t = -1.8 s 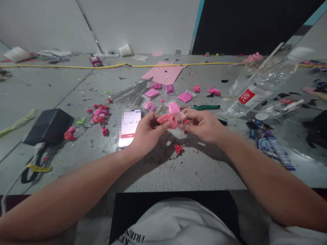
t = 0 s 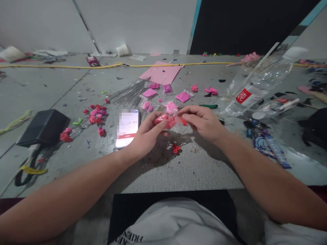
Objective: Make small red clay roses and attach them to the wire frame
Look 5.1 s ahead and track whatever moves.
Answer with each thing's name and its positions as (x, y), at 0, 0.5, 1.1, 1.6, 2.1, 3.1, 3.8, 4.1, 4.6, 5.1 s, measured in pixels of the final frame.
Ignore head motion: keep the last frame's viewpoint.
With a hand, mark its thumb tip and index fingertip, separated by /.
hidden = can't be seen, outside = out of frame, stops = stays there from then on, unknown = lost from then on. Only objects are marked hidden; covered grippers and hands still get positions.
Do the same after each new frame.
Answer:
clear bag of coral clay: (166, 121) (167, 122) (169, 125) (168, 123) (169, 125) stops
lump of coral clay: (183, 120) (188, 125) (189, 124) (191, 124) (189, 124) (186, 123) (187, 127) stops
left hand: (167, 121)/(168, 118) (169, 121)/(171, 119) (174, 126)/(176, 124) (174, 128)/(174, 118) (175, 127)/(174, 127) (168, 118)/(170, 124) (175, 129)/(174, 120) (178, 137)/(176, 127) (178, 137)/(177, 127) (177, 135)/(174, 127)
right hand: (181, 117)/(177, 118) (171, 132)/(174, 128) (173, 133)/(176, 134) (176, 133)/(177, 127) (182, 123)/(190, 127) (179, 114)/(183, 123) unknown

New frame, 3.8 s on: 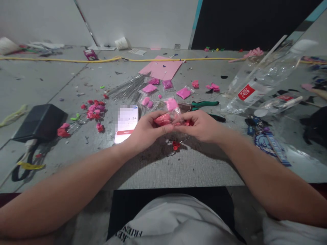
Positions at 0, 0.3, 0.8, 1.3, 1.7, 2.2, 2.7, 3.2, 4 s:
left hand: (175, 126)/(174, 117) (178, 134)/(176, 123) (178, 134)/(178, 124) (177, 132)/(174, 124) (176, 131)/(174, 119) (175, 132)/(173, 121) (175, 130)/(171, 127) (176, 130)/(174, 122) (177, 128)/(175, 126)

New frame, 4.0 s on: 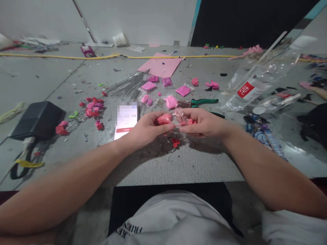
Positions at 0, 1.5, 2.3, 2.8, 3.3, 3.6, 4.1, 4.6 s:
clear bag of coral clay: (168, 119) (171, 122) (172, 124) (169, 121) (164, 114) (159, 107) stops
lump of coral clay: (191, 122) (194, 112) (194, 115) (193, 116) (193, 107) (184, 106) (172, 121) (172, 122)
left hand: (177, 125)/(175, 123) (173, 118)/(173, 113) (171, 120)/(170, 119) (171, 120)/(169, 123) (163, 113)/(165, 115) (164, 126)/(166, 120) (175, 123)/(178, 120) (174, 122)/(176, 123)
right hand: (179, 131)/(177, 125) (177, 116)/(180, 117) (174, 117)/(178, 120) (172, 120)/(176, 121) (179, 108)/(179, 106) (178, 108)/(175, 100) (173, 126)/(171, 128) (171, 123)/(168, 119)

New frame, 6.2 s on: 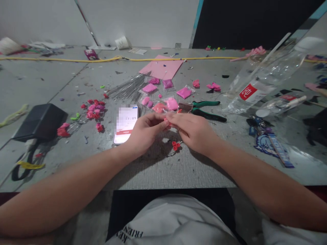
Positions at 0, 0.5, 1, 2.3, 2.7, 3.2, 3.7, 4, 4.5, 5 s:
lump of coral clay: (167, 121) (169, 120) (173, 128) (184, 111) (179, 112) hidden hidden hidden (200, 99) (209, 95)
wire frame with red roses: (174, 146) (174, 146) (174, 146) (174, 146) (174, 146) (174, 146) (174, 146) (174, 146) (174, 146) (170, 129)
left hand: (170, 122)/(169, 120) (171, 124)/(170, 119) (173, 124)/(171, 130) (146, 122)/(136, 100) (157, 113)/(153, 101) (182, 132)/(184, 129) unknown
right hand: (177, 126)/(164, 120) (180, 123)/(166, 114) (177, 124)/(168, 124) (179, 110)/(180, 108) (177, 117)/(171, 109) (173, 129)/(172, 104) (129, 151)/(141, 87) (145, 150)/(138, 109) (194, 104)/(186, 98) (200, 97)/(201, 97)

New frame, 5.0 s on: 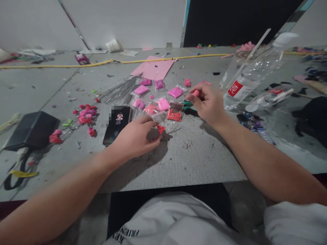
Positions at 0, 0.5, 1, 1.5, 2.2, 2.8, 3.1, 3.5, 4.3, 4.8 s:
lump of coral clay: (196, 94) (181, 113) (168, 131) (175, 125) (168, 140) (167, 140) (162, 140) (163, 135) stops
wire frame with red roses: (160, 130) (151, 116) stops
left hand: (161, 136)/(159, 130) (157, 124)/(147, 111) (168, 133)/(165, 128) (163, 136)/(165, 138) (171, 141)/(170, 137) (170, 141)/(167, 144) (168, 139)/(167, 141) (168, 134)/(168, 136) (168, 136)/(166, 137) (167, 134)/(164, 136)
right hand: (186, 97)/(189, 96) (175, 113)/(177, 113) (168, 135)/(165, 132) (173, 127)/(174, 130) (170, 142)/(168, 141) (174, 137)/(175, 140) (176, 126)/(182, 133) (171, 135)/(175, 134) (170, 133)/(171, 134) (171, 132)/(173, 128)

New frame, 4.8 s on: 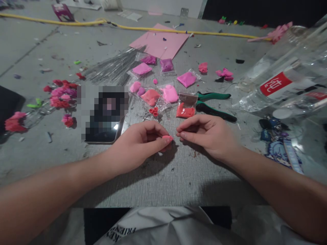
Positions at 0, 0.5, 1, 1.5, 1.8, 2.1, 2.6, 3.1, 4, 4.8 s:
right hand: (178, 136)/(180, 130) (181, 130)/(182, 126) (181, 134)/(179, 131) (181, 136)/(179, 135) (181, 135)/(178, 134) (178, 141)/(182, 141) (174, 148)/(173, 146) (172, 135)/(178, 135) (177, 121)/(183, 122) (175, 123)/(185, 127)

